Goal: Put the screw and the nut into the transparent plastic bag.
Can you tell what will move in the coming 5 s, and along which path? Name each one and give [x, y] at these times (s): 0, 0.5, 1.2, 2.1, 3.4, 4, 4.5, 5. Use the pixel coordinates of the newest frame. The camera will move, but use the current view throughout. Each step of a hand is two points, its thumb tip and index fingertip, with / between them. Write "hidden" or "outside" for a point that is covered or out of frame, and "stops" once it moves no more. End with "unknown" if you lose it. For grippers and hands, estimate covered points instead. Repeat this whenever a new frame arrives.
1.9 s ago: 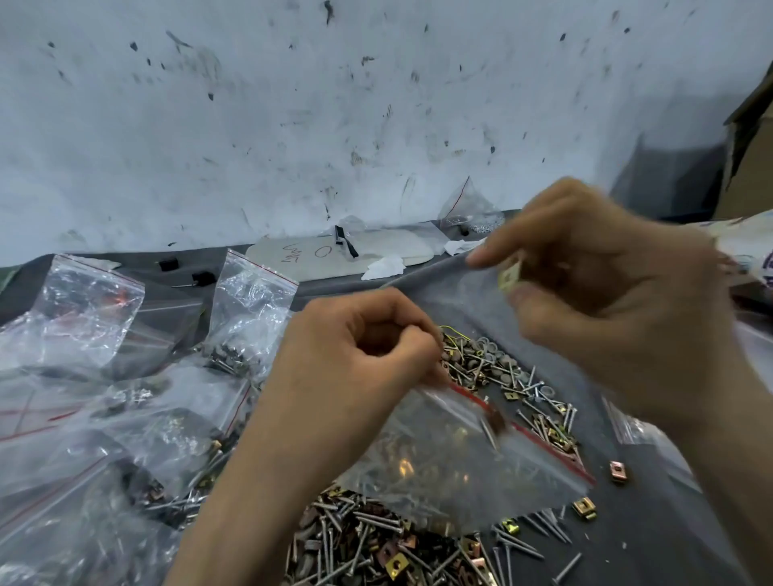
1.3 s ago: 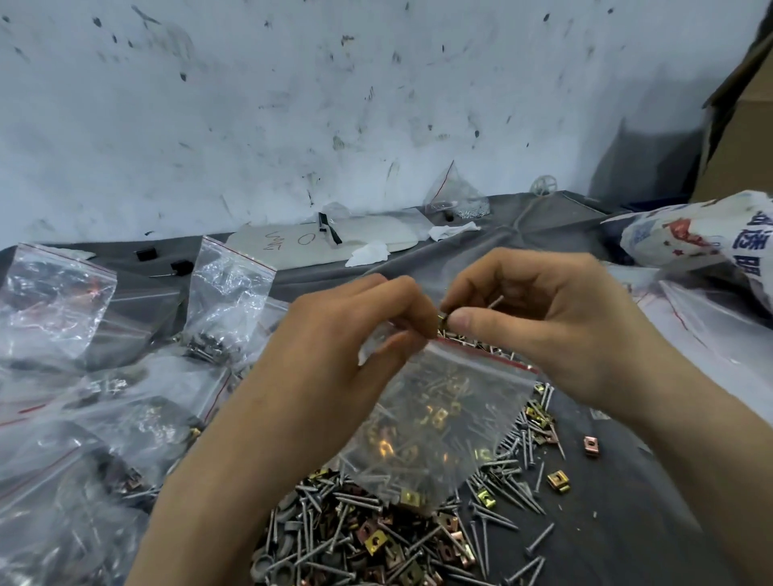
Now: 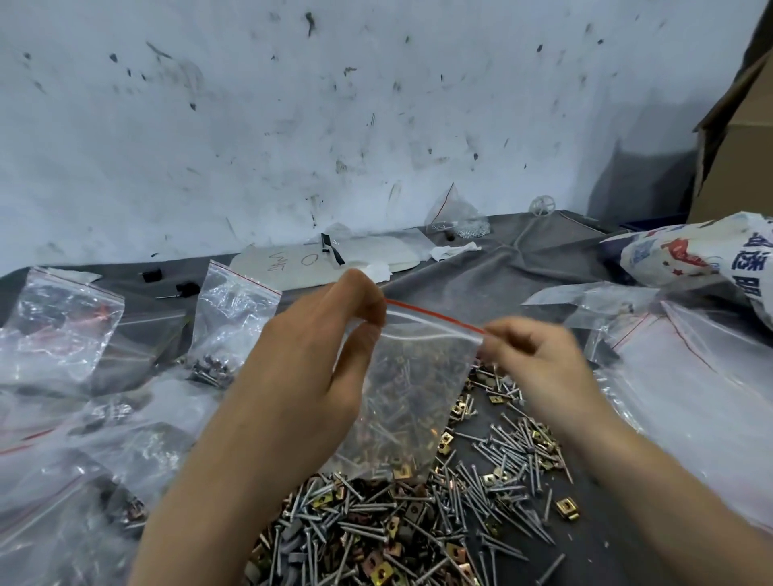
clear zip bag with red strip, filled with screws, nuts and caps: [399, 389] [402, 394] [338, 381] [317, 355] [345, 340] [342, 344] [353, 341] [345, 336]
left hand: [381, 325]/[390, 327] [390, 334]/[400, 331] [327, 309]/[333, 311] [295, 302]/[305, 297] [339, 292]/[333, 296] [331, 294]/[330, 296] [342, 291]/[342, 294] [331, 283]/[334, 280]
right hand: [465, 340]/[464, 337] [428, 314]/[420, 318] [496, 401]/[495, 395] [431, 378]/[425, 375] [405, 231]/[400, 227] [416, 387]/[417, 385] [389, 251]/[387, 240] [410, 391]/[410, 387]

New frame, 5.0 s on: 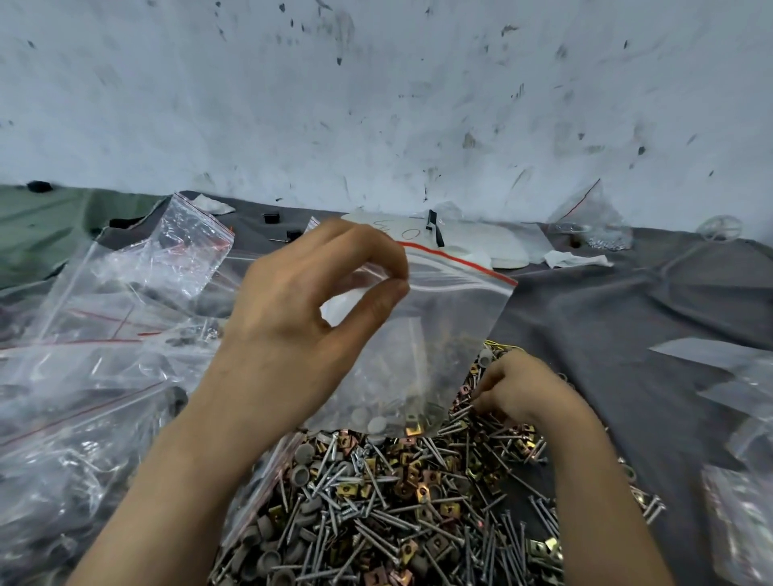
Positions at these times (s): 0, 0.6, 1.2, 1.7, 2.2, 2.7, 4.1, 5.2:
left hand: [406, 275]/[411, 272] [418, 293]/[417, 294] [391, 274]/[394, 274] [405, 287]/[406, 286] [390, 273]/[393, 272] [394, 278]/[397, 276] [398, 281]/[401, 280] [404, 287]/[406, 285]
right hand: [473, 407]/[475, 403] [457, 264]/[461, 249] [447, 386]/[437, 380] [464, 265]/[479, 247] [457, 340]/[453, 338] [434, 375]/[439, 369] [484, 380]/[479, 375] [503, 358]/[502, 357]

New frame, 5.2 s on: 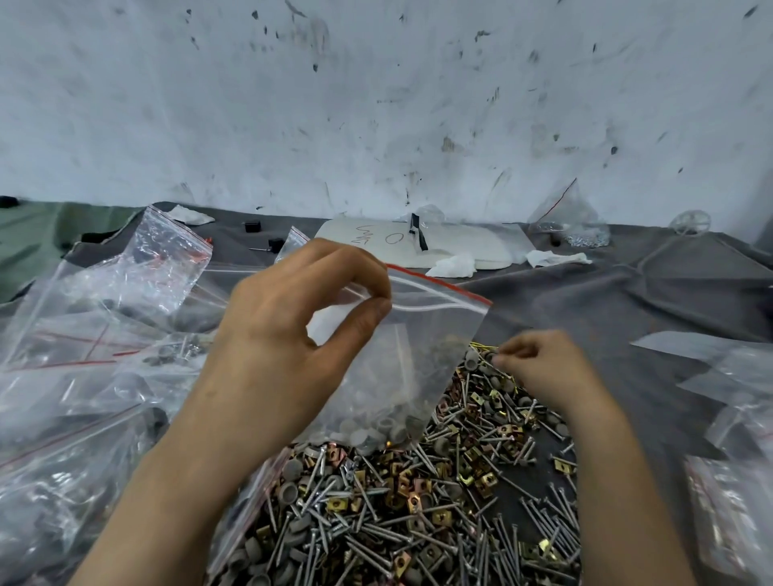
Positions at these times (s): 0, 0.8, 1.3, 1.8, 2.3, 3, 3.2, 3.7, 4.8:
clear zip bag with red strip, filled with screws, nuts and caps: [386, 360] [390, 364] [410, 373] [376, 348] [375, 350] [392, 369] [392, 366] [419, 376] [412, 404]
left hand: [385, 298]/[386, 295] [392, 302]/[393, 302] [418, 309]/[412, 315] [373, 277]/[375, 281] [372, 278]/[374, 282] [400, 300]/[399, 302] [394, 290]/[396, 293] [381, 308]/[388, 230] [416, 328]/[407, 336]
right hand: [489, 361]/[488, 360] [473, 295]/[483, 284] [438, 286]/[439, 279] [446, 389]/[437, 387] [449, 370]/[446, 367] [440, 272]/[440, 271] [440, 315]/[442, 300] [469, 312]/[478, 316] [461, 326]/[470, 349]

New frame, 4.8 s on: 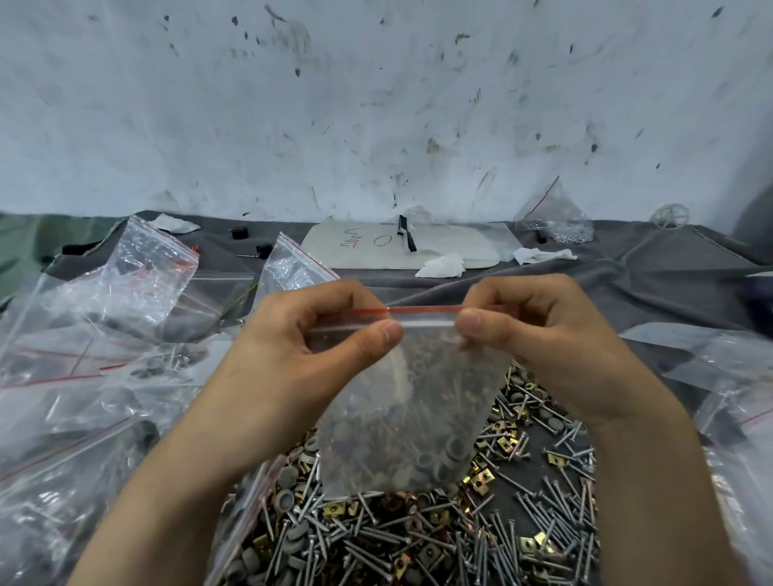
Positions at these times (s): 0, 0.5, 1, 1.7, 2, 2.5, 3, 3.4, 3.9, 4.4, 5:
clear zip bag with red strip, filled with screws, nuts and caps: [405, 405] [413, 401] [406, 411] [379, 425] [393, 435] [425, 425] [436, 443] [340, 395] [383, 425] [422, 437] [418, 392]
left hand: [406, 329]/[398, 338] [403, 324]/[391, 335] [408, 335]/[401, 351] [415, 336]/[400, 346] [426, 341]/[412, 356] [441, 359]/[376, 399] [404, 334]/[338, 385] [366, 313]/[319, 353] [365, 297]/[327, 348] [435, 334]/[403, 382] [391, 296]/[406, 358]
right hand: [450, 326]/[460, 347] [470, 301]/[501, 345] [447, 330]/[489, 373] [419, 339]/[428, 367] [417, 346]/[424, 371] [437, 366]/[453, 397] [466, 330]/[550, 371] [493, 302]/[478, 281] [439, 334]/[483, 366] [401, 359]/[444, 387] [497, 286]/[525, 382]

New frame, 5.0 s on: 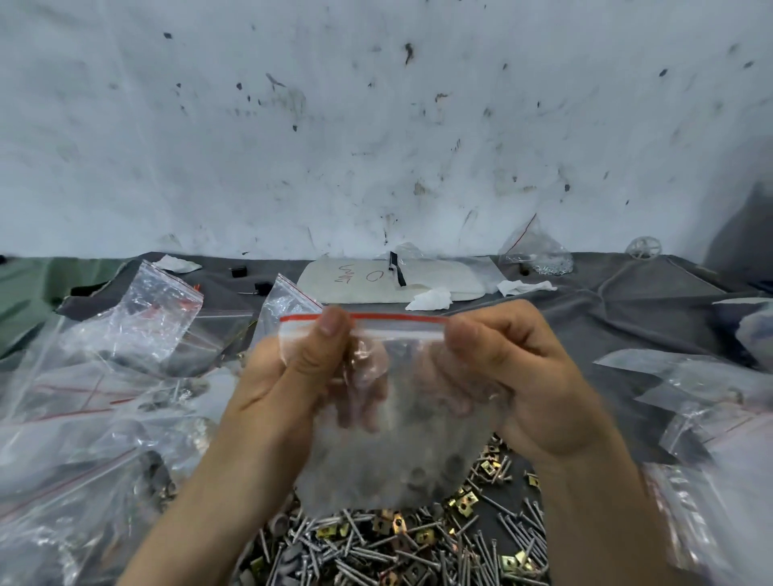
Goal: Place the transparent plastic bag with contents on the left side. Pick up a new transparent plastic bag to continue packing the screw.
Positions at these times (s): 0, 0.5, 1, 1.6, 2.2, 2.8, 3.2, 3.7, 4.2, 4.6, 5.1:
clear zip bag with red strip, filled with screws, nuts and caps: [393, 413] [446, 429] [303, 511] [350, 522] [166, 466] [193, 439] stops
clear zip bag with thin red strip: hidden hidden hidden hidden hidden hidden hidden [721, 538] [638, 428] [436, 469] [458, 478]
left hand: [358, 337]/[377, 384] outside/[475, 556] outside outside [332, 508]/[226, 426] [374, 460]/[390, 412] [371, 452]/[392, 426] [357, 455]/[389, 443] [379, 455]/[395, 433] [443, 489]/[438, 435] [427, 489]/[440, 486]
right hand: [438, 327]/[466, 400] [512, 328]/[467, 335] [355, 526]/[274, 530] [406, 503]/[336, 503] [584, 486]/[575, 470] [771, 401]/outside [653, 506]/[662, 477] [660, 492]/[661, 474] [654, 363]/[659, 346] [438, 448]/[459, 424] [482, 462]/[466, 447]

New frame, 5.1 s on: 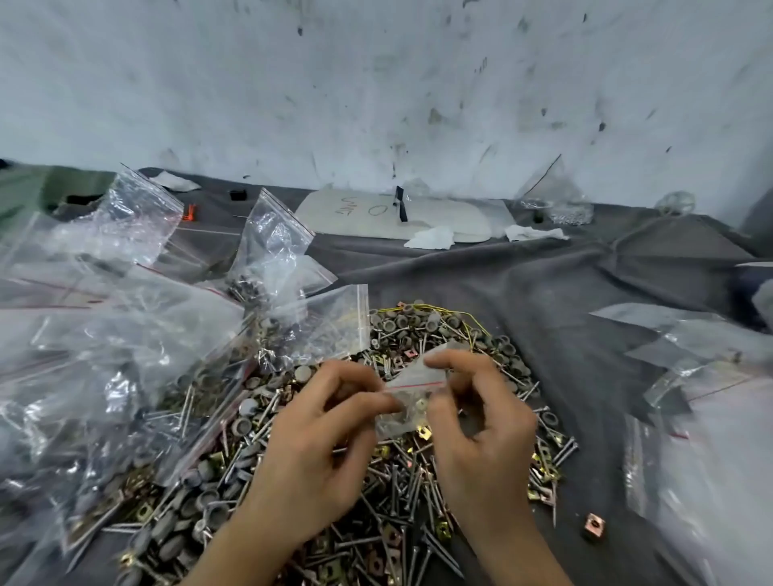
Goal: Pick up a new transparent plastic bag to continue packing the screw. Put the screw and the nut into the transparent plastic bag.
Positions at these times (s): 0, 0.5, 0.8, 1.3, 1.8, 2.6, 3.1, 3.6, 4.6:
clear zip bag with thin red strip: [411, 396] [447, 468] [413, 461] [389, 543] [401, 492] [401, 486] [404, 501] [399, 481] [403, 484]
silver screw: hidden hidden hidden hidden hidden [448, 376] [391, 392] hidden hidden
left hand: [378, 404]/[395, 404] [360, 378]/[374, 409] [352, 408]/[358, 426] [360, 430]/[365, 457] [340, 413]/[352, 422] [351, 408]/[366, 416] [355, 409]/[371, 415] [338, 395]/[357, 401] [370, 411]/[382, 415]
right hand: [436, 383]/[420, 366] [465, 419]/[474, 418] [444, 434]/[457, 440] [436, 375]/[446, 360] [441, 377]/[434, 370] [451, 362]/[453, 352] [427, 375]/[413, 390] [446, 446]/[452, 446] [449, 371]/[457, 357]

